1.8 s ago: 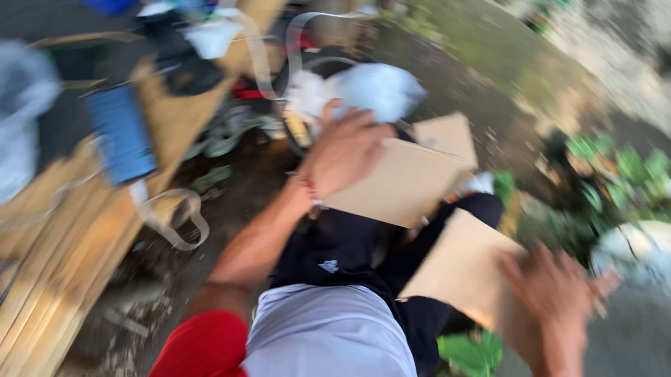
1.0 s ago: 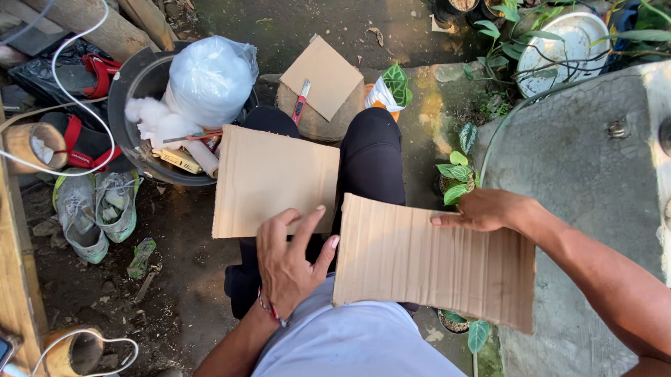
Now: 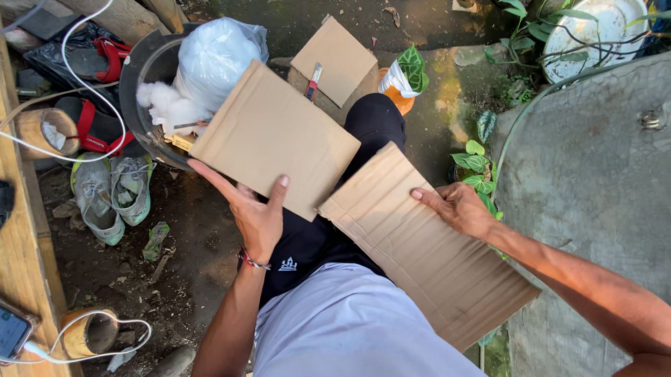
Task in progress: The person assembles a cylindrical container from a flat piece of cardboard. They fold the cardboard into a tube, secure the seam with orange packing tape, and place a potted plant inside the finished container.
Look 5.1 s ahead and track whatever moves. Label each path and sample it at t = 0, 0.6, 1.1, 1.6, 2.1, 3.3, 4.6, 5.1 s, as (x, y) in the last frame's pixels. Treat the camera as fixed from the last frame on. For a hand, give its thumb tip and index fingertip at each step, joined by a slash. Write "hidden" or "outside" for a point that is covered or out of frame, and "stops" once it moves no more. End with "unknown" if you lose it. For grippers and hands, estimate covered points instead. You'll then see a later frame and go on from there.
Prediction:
flat square cardboard piece: (275, 139) (285, 110) (205, 107) (188, 140) stops
long creased cardboard piece: (428, 243) (411, 238) (357, 224) (357, 224) (369, 222) (361, 227) (384, 218) (378, 214)
orange tape dispenser: hidden hidden (444, 219) (420, 229) (442, 203) (325, 236) (278, 237) (269, 220)
left hand: (281, 177)/(195, 162) (283, 148)/(224, 123) (193, 129)/(195, 114) (183, 134)/(158, 121) (314, 195)/(307, 163) (329, 265)/(323, 244) (285, 257)/(265, 244) (277, 234)/(256, 222)
right hand: (417, 196)/(438, 221) (392, 181)/(396, 159) (446, 161)/(436, 157) (416, 228)/(433, 233) (437, 210)/(444, 200) (400, 286)/(384, 256) (319, 134)/(315, 111) (308, 132)/(306, 103)

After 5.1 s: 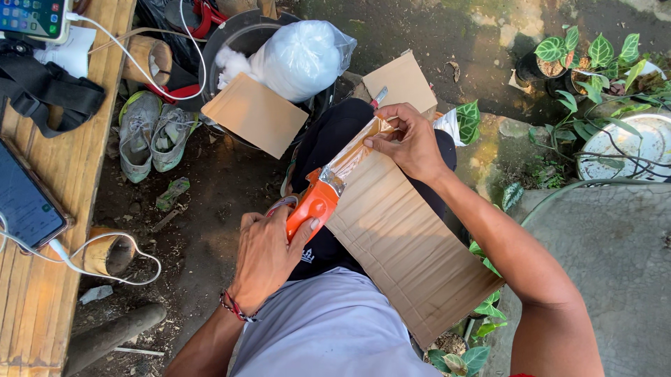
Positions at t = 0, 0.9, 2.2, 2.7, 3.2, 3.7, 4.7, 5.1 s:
flat square cardboard piece: (255, 114) (255, 114) (255, 114) (255, 114) (255, 114) (255, 114) (246, 115) (241, 116)
long creased cardboard piece: (404, 239) (401, 245) (471, 271) (459, 255) (451, 245) (430, 250) (444, 267) (450, 279)
orange tape dispenser: (311, 206) (306, 217) (430, 116) (391, 111) (401, 114) stops
left hand: (314, 222)/(295, 205) (305, 239)/(282, 218) (430, 142)/(398, 130) (396, 116)/(392, 107) (472, 173)/(474, 146) (446, 170)/(444, 173) (262, 125)/(240, 135) (263, 149)/(264, 137)
right hand: (368, 142)/(376, 116) (372, 150)/(370, 150) (539, 318)/(550, 318) (591, 235)/(583, 226) (553, 205)/(554, 194) (544, 213)/(535, 226) (500, 201)/(500, 199) (476, 225)/(485, 211)

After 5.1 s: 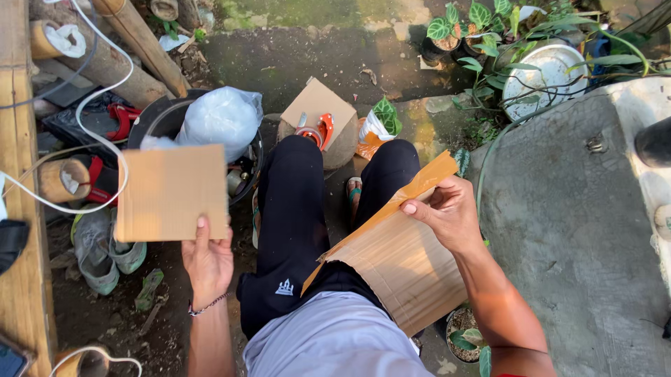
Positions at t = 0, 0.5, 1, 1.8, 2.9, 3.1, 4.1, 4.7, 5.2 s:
flat square cardboard piece: (172, 194) (269, 132) (278, 135) (278, 128) (306, 118) (299, 120) (329, 129) (398, 71) (369, 84)
long creased cardboard piece: (404, 262) (391, 267) (394, 265) (393, 258) (398, 261) (392, 259) (409, 282) (424, 234) (402, 235)
left hand: (202, 215)/(202, 204) (290, 223)/(280, 190) (296, 229)/(289, 195) (304, 227)/(309, 208) (322, 231)/(313, 203) (318, 231)/(309, 207) (327, 232)/(321, 191) (371, 222)/(328, 172) (340, 166)/(356, 179)
right hand: (404, 205)/(407, 189) (383, 218)/(387, 193) (384, 211)/(389, 181) (390, 195)/(407, 177) (427, 167)/(415, 165) (441, 155)/(428, 141) (435, 185)/(431, 197) (507, 166)/(487, 170) (478, 167)/(456, 169)

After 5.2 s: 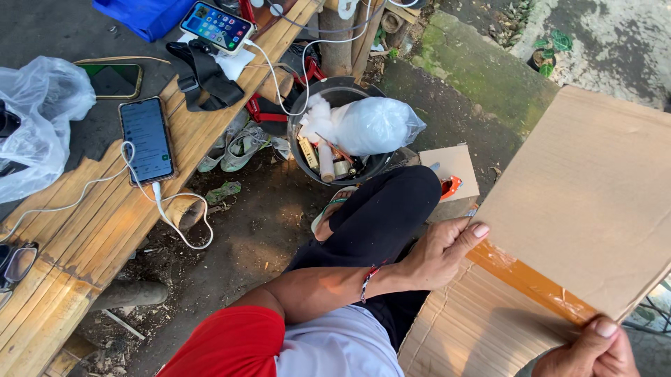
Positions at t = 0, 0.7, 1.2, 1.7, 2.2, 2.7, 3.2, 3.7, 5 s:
flat square cardboard piece: (582, 194) (547, 180) (533, 184) (521, 197) (514, 193) (516, 197) (514, 194) (519, 179) (495, 326)
long creased cardboard piece: (482, 325) (459, 314) (463, 311) (465, 299) (463, 299) (464, 302) (461, 300) (448, 321) (442, 200)
left hand: (484, 230)/(481, 249) (455, 225)/(450, 243) (444, 215)/(436, 218) unknown
right hand: (605, 330)/(573, 315) (576, 280)/(536, 291) (572, 279)/(539, 285) (572, 283)/(551, 260) (567, 277)/(540, 268) (567, 283)/(540, 276) (567, 276)/(537, 279) (565, 272)/(534, 275) (575, 363)/(600, 344)

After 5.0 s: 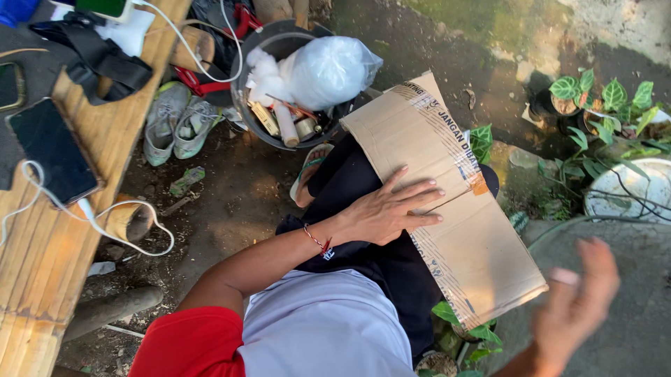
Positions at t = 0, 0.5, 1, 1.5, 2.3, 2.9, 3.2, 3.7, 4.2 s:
flat square cardboard piece: (480, 257) (483, 281) (467, 273) (455, 274) (451, 274) (441, 268) (429, 264) (438, 260) (423, 255)
long creased cardboard piece: (411, 141) (484, 178) (477, 172) (446, 165) (435, 147) (435, 149) (433, 145) (440, 136) (421, 129)
orange tape dispenser: (404, 123) (404, 123) (418, 113) (392, 60) (447, 215) (427, 226) (412, 209) (393, 208) (378, 209)
left hand: (401, 228)/(439, 222) (369, 151)/(373, 132) (403, 143)/(398, 129) (350, 92)/(345, 79) (375, 235)/(371, 214) (367, 245)/(359, 226) (366, 222)/(346, 215) (360, 221)/(342, 214) (346, 224)/(333, 214)
right hand: (558, 276)/(581, 252) (473, 250)/(512, 231) (453, 239)/(512, 225) (429, 241)/(500, 225) (453, 240)/(475, 218) (508, 230)/(497, 225) (493, 205)/(489, 207) (480, 197)/(519, 194) (461, 185)/(456, 204)

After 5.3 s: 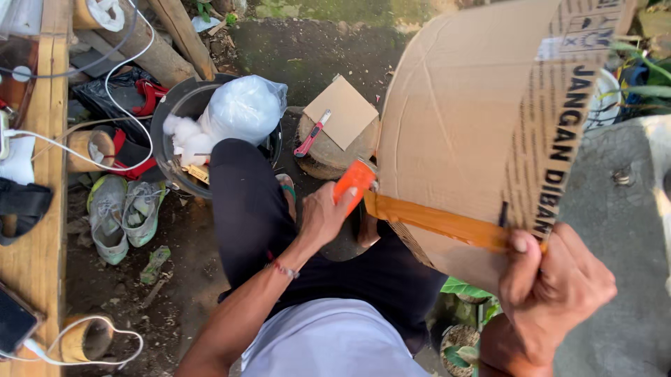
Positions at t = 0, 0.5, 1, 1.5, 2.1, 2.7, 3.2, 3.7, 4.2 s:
flat square cardboard piece: (461, 257) (413, 235) (406, 238) (445, 251) (261, 180) (301, 235) (318, 222) (337, 204) (346, 185)
long creased cardboard piece: (488, 115) (427, 151) (440, 142) (442, 152) (403, 71) (470, 183) (351, 72) (329, 91) (332, 97)
orange tape dispenser: (354, 185) (327, 134) (334, 138) (334, 138) (334, 138) (334, 138) hidden hidden hidden
left hand: (353, 187)/(338, 195) (333, 153)/(332, 132) (368, 179)/(377, 187) (384, 204)/(396, 208) (338, 209)/(353, 173) (269, 235)/(231, 197) (274, 238)/(267, 217) (314, 256)/(310, 226) (339, 243)/(340, 235)
right hand: (515, 218)/(517, 245) (473, 179)/(463, 202) (475, 200)/(463, 217) (390, 235)/(395, 194) (495, 261)/(483, 192) (478, 204)/(464, 201) (357, 196)/(383, 160) (361, 262)/(350, 236) (371, 246)/(362, 227)

